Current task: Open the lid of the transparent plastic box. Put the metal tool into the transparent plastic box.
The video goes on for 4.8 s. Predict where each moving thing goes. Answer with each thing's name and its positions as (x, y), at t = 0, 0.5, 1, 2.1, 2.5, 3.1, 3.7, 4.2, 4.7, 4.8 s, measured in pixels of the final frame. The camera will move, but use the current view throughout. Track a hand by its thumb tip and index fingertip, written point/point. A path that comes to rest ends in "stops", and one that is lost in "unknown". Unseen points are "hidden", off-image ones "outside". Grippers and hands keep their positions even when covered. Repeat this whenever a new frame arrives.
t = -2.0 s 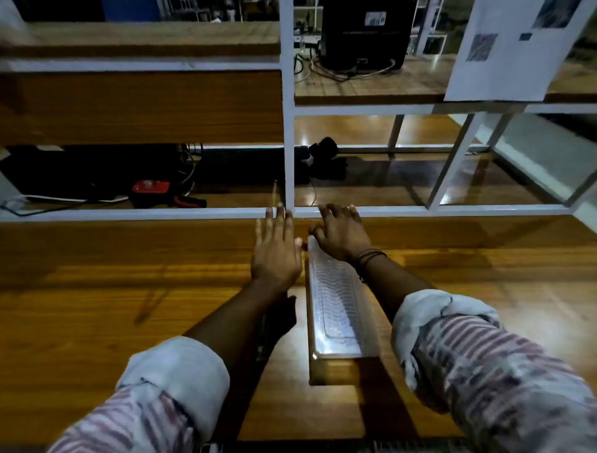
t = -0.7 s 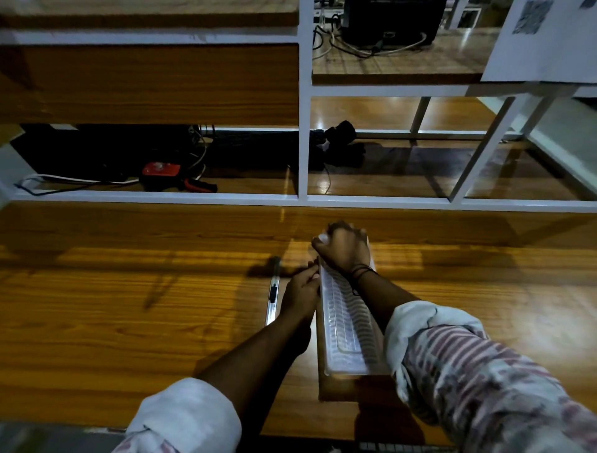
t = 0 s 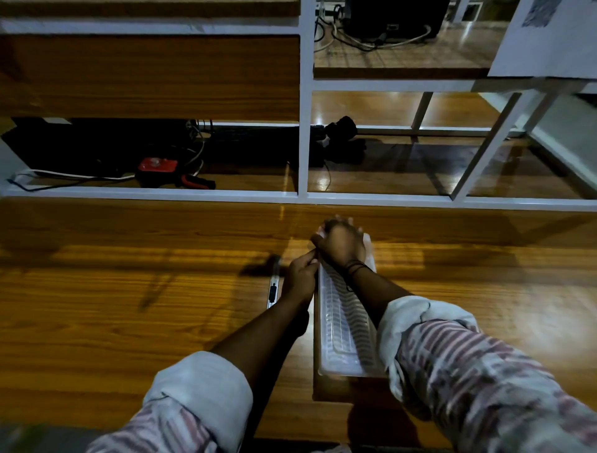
transparent plastic lid: (347, 303) (349, 303) (350, 300) (349, 293) (347, 290) (347, 295) (363, 281) (408, 308) (402, 311) (401, 311)
left hand: (321, 259)/(333, 250) (315, 246)/(324, 248) (337, 240)/(331, 228) (327, 257)/(318, 250) (322, 256)/(315, 249) (305, 258)/(318, 251) (317, 276)/(320, 257) (313, 276)/(320, 261) stops
right hand: (315, 235)/(320, 235) (327, 219)/(328, 233) (361, 221)/(367, 234) (368, 214)/(368, 233) (349, 243)/(352, 239) (303, 270)/(341, 246) (349, 241)/(348, 243) (424, 287)/(415, 284) (423, 287)/(420, 283) (423, 284)/(420, 280)

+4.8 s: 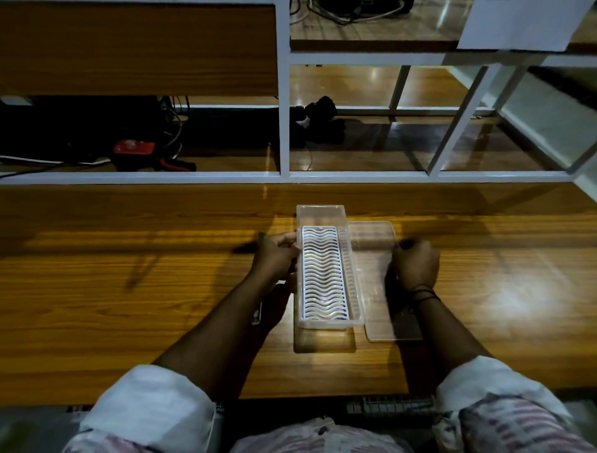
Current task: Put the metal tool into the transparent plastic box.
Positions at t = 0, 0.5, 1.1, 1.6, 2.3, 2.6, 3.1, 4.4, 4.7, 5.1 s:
metal utility knife: (258, 311) (258, 311) (223, 285) (212, 285) (214, 283) (216, 268) (245, 245) (325, 239) stops
left hand: (299, 246)/(303, 235) (267, 242)/(262, 231) (233, 275)/(237, 268) (243, 272)/(251, 271) (257, 275)/(259, 271) (243, 269)/(253, 254) (277, 250)/(281, 242) (321, 247)/(324, 241) stops
right hand: (401, 250)/(399, 248) (338, 224)/(336, 219) (262, 261)/(259, 263) (260, 264)/(264, 267) (257, 272)/(260, 271) (253, 259)/(253, 256) (287, 233)/(288, 235) (331, 245)/(327, 243) (331, 251)/(326, 243) (330, 261)/(326, 244)

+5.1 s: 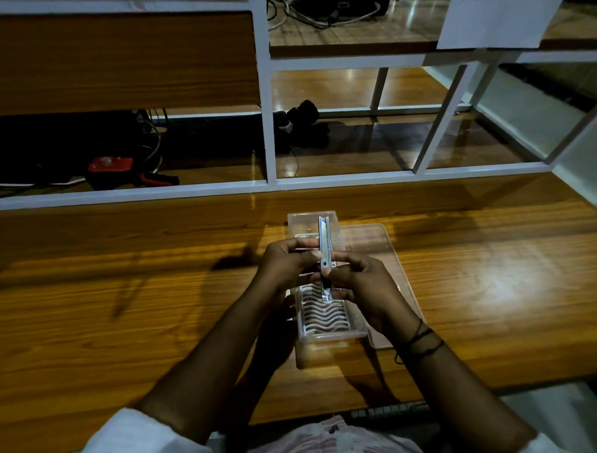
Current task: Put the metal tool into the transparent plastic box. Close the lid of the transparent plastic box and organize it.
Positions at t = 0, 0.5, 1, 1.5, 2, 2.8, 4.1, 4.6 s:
transparent plastic lid: (384, 278) (384, 278) (384, 278) (384, 278) (384, 278) (384, 278) (381, 281) (365, 252)
metal utility knife: (326, 259) (325, 257) (322, 255) (324, 259) (321, 258) (312, 264) (316, 273) (316, 273)
left hand: (318, 256)/(321, 248) (317, 254)/(319, 246) (312, 251)/(317, 243) (314, 256)/(316, 248) (309, 254)/(313, 243) (296, 254)/(298, 242) (389, 268)/(383, 270) (360, 229)/(361, 233)
right hand: (328, 271)/(323, 254) (327, 268)/(320, 256) (323, 270)/(320, 282) (320, 273)/(326, 279) (311, 269)/(322, 265) (320, 275)/(318, 270) (381, 275)/(396, 272) (362, 236)/(356, 236)

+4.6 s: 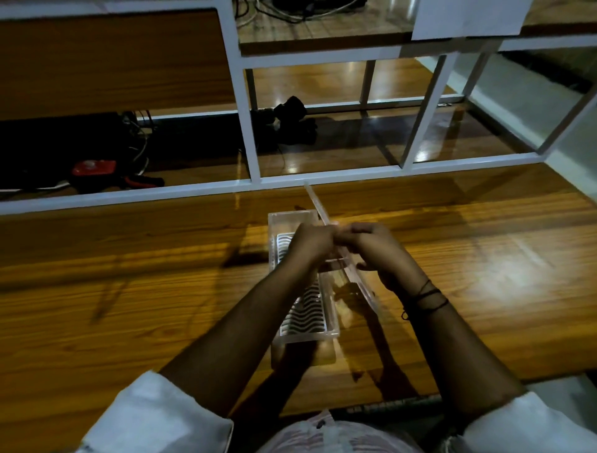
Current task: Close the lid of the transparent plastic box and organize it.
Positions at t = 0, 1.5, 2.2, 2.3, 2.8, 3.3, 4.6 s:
transparent plastic lid: (341, 250) (294, 274) stops
left hand: (334, 227)/(337, 232) (270, 258)/(274, 258) (274, 316)/(273, 316) (276, 317)/(275, 318) (267, 227)/(270, 236) (271, 215)/(274, 219) (269, 233)/(274, 248)
right hand: (334, 235)/(328, 235) (307, 264)/(318, 257) (329, 311)/(336, 314) (328, 310)/(334, 314) (308, 223)/(315, 234) (306, 202)/(310, 211) (312, 235)/(321, 248)

